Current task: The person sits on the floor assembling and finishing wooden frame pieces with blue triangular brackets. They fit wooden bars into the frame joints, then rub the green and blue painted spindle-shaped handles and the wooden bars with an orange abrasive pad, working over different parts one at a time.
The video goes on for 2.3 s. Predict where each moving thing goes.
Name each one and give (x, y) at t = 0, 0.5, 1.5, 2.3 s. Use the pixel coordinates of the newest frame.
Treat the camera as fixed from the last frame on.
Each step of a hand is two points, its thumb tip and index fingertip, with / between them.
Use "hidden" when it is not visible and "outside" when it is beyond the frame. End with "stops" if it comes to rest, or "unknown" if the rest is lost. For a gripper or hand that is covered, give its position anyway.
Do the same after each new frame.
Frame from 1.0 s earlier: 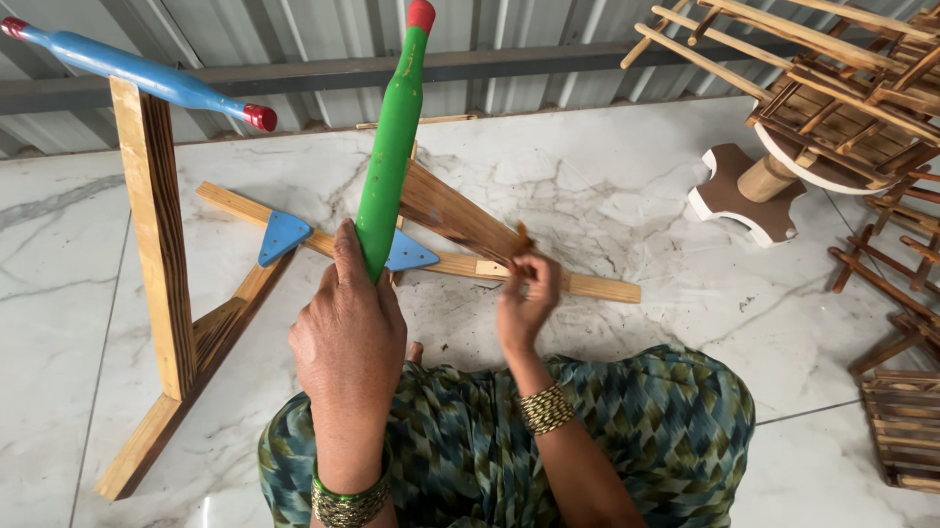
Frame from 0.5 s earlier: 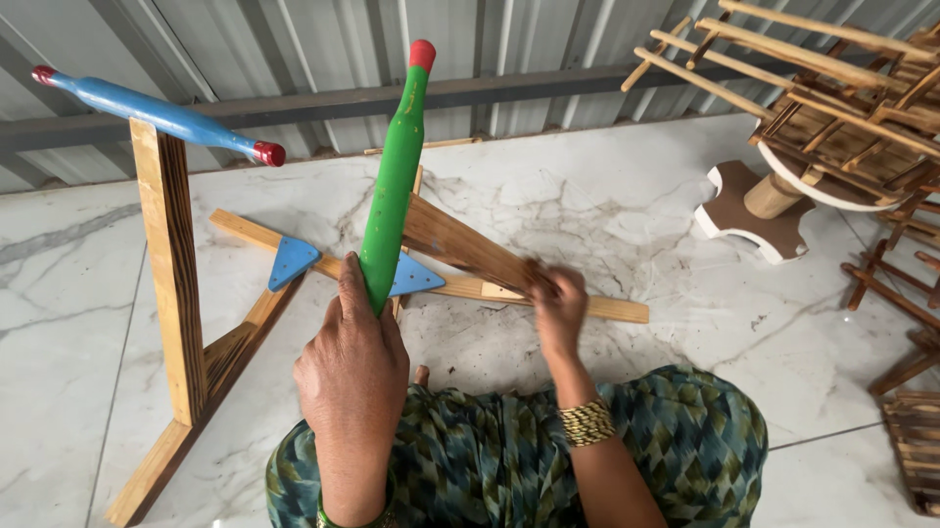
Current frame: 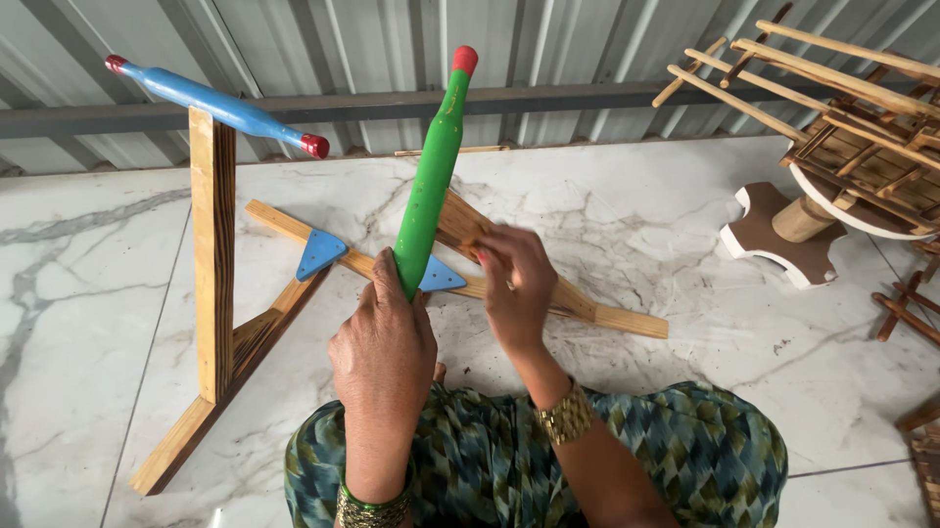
orange abrasive pad: (474, 242) (392, 236) (423, 341) (402, 204)
left hand: (420, 296)/(380, 250) (409, 309)/(380, 257) (395, 301)/(392, 242) (406, 315)/(400, 268)
right hand: (486, 252)/(484, 242) (407, 237)/(391, 238) (438, 325)/(422, 320) (438, 191)/(422, 189)

